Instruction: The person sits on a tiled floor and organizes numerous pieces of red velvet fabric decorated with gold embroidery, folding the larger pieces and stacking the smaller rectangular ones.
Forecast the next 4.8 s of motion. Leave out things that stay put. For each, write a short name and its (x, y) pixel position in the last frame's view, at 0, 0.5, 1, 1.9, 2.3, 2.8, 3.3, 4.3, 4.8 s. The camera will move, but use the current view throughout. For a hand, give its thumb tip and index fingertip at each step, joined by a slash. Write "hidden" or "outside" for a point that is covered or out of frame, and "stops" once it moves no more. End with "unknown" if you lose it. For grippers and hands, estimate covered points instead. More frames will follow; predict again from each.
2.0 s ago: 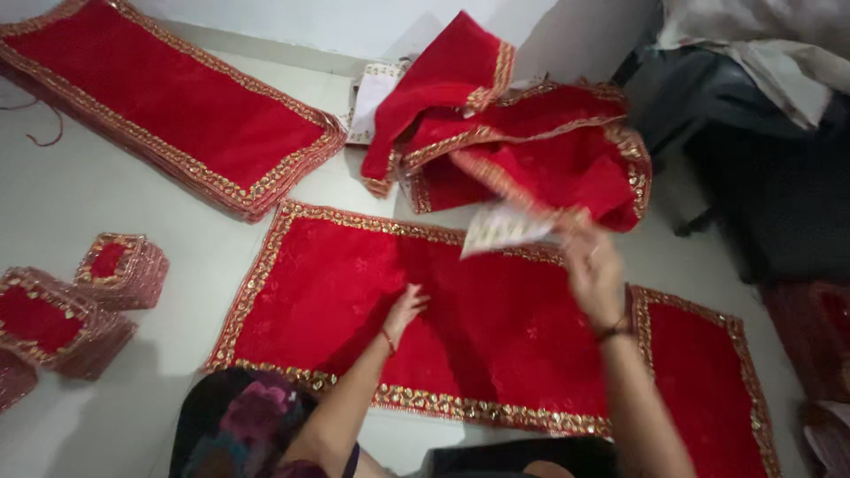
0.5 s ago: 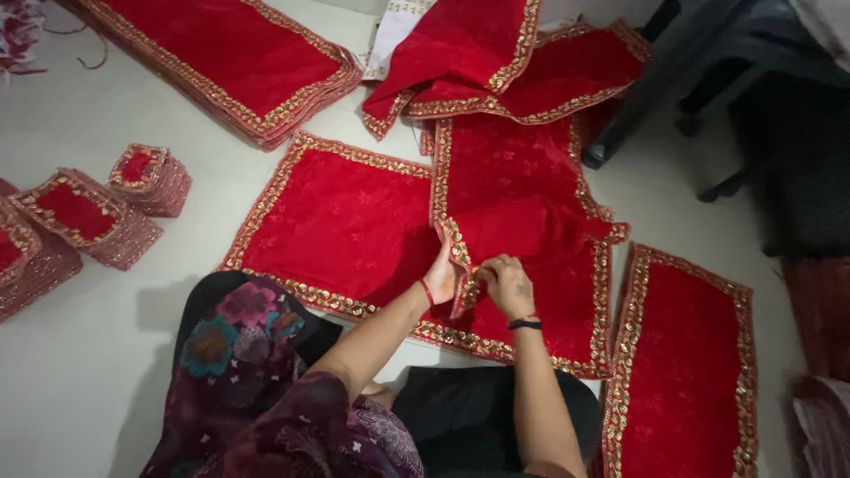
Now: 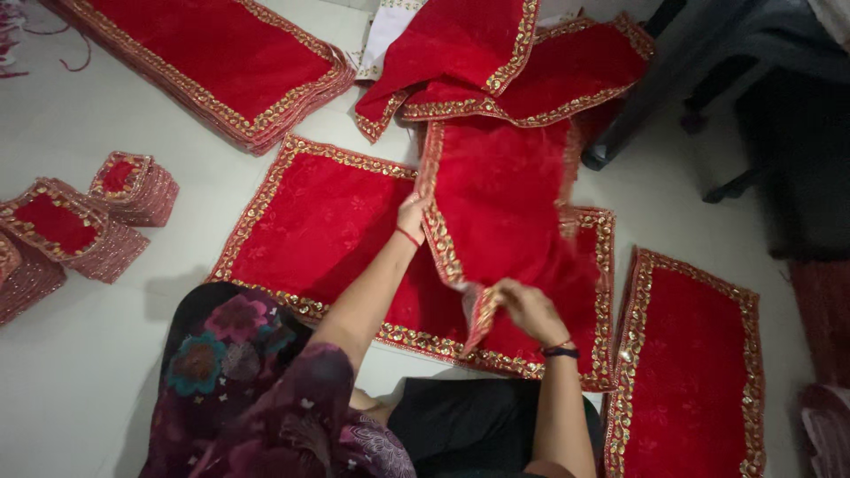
red velvet cloth with gold border: (505, 212) (453, 269) (455, 273) (396, 264) (416, 270) (421, 276) (429, 278) (428, 266) (430, 272)
left hand: (430, 192)/(434, 187) (419, 328)/(428, 334) (338, 249)/(308, 251) (224, 248)/(200, 239) (276, 225)/(260, 220) (272, 235)/(261, 234) (229, 231)/(221, 224) (385, 252)/(375, 226) (507, 372)/(535, 360)
right hand: (503, 297)/(498, 291) (594, 298)/(592, 294) (574, 316)/(583, 313) (539, 311)/(530, 298) (577, 265)/(579, 276) (569, 235)/(570, 232) (607, 266)/(623, 270) (577, 275)/(582, 269) (619, 319)/(623, 324)

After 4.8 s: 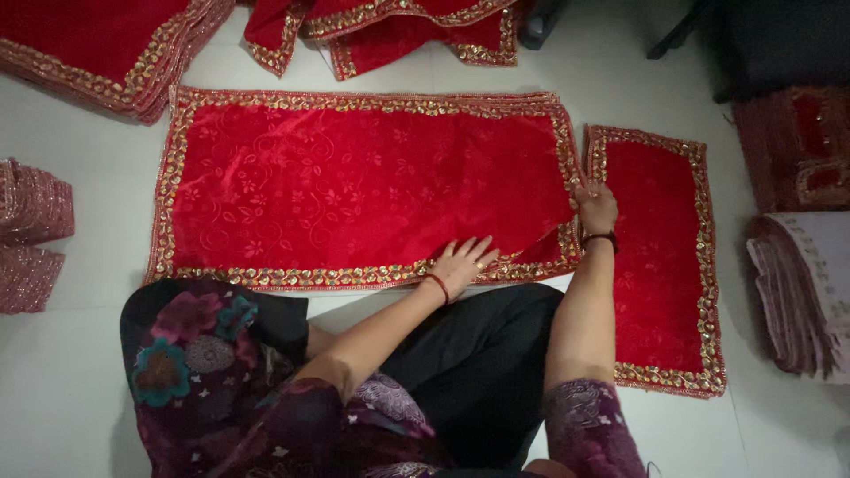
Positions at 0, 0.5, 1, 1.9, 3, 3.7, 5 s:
red velvet cloth with gold border: (445, 8) (445, 8) (445, 8) (445, 8) outside (233, 32) (250, 202)
left hand: (472, 268)/(497, 250) (468, 277)/(485, 266) (471, 261)/(472, 226) (482, 234)/(478, 201) (425, 184)/(410, 166) (322, 145)/(334, 137) (177, 179)/(180, 188)
right hand: (575, 186)/(581, 190) (567, 212)/(583, 212) (569, 175)/(581, 180) (569, 125)/(587, 121) outside (442, 145)/(436, 145) (462, 210)/(475, 209)

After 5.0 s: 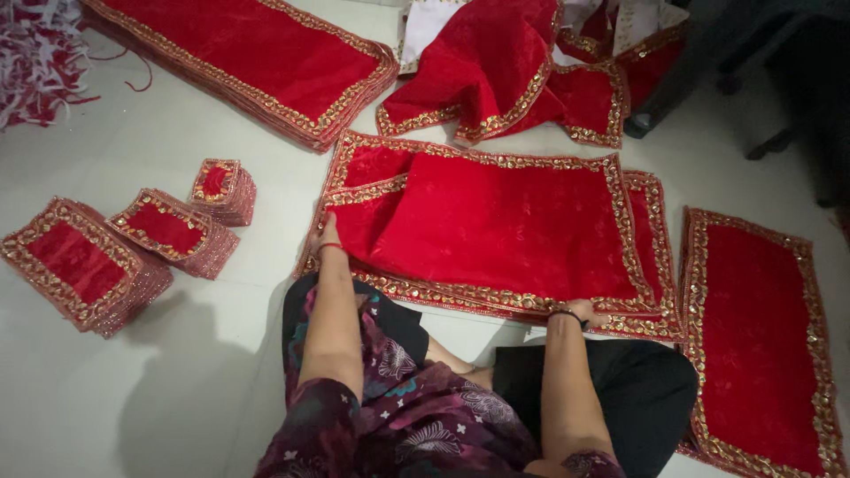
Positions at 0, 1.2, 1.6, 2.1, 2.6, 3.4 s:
red velvet cloth with gold border: (491, 228) (459, 204) (414, 181) (410, 175) (434, 210) (504, 223)
left hand: (334, 208)/(330, 216) (352, 224)/(337, 215) (320, 220)/(313, 218) (299, 246)/(296, 242) (305, 247)/(297, 251) (500, 277)/(493, 247)
right hand: (572, 278)/(581, 280) (416, 152)/(418, 142) (404, 126)/(414, 124) (347, 132)/(348, 126) (481, 162)/(481, 153) (640, 243)/(653, 250)

